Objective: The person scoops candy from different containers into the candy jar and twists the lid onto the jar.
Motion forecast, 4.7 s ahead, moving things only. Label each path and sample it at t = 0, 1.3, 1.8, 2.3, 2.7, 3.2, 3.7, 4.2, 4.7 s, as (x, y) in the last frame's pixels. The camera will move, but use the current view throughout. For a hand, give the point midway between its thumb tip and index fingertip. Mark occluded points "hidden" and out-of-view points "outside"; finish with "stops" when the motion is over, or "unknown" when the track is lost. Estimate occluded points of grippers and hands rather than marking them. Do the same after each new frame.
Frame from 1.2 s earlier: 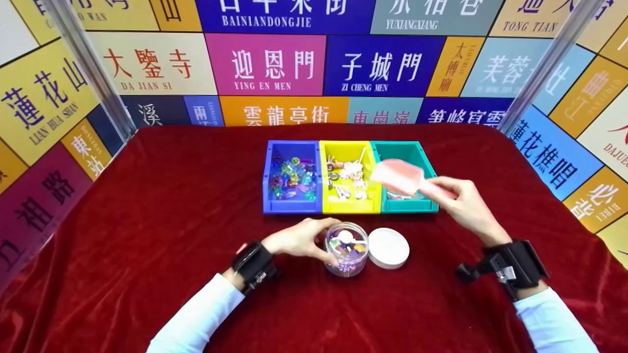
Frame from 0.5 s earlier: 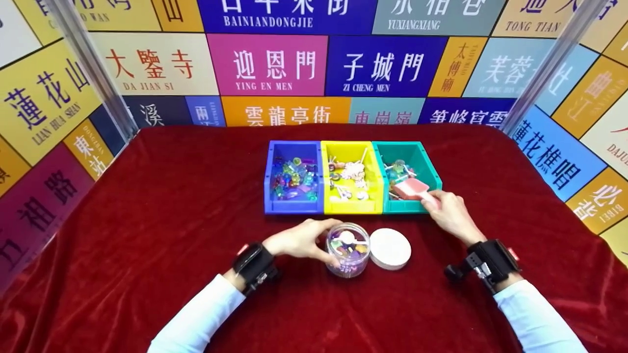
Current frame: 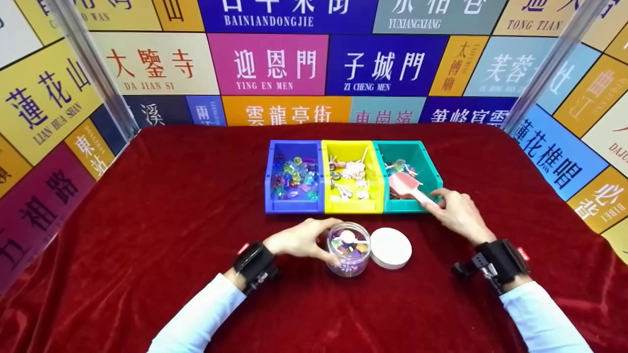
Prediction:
white round jar lid: (391, 247) (387, 246) (368, 235) (350, 238) stops
right hand: (432, 195) (388, 240) (370, 231) (349, 238) (348, 238) (347, 239) (355, 234) (355, 239) (352, 242)

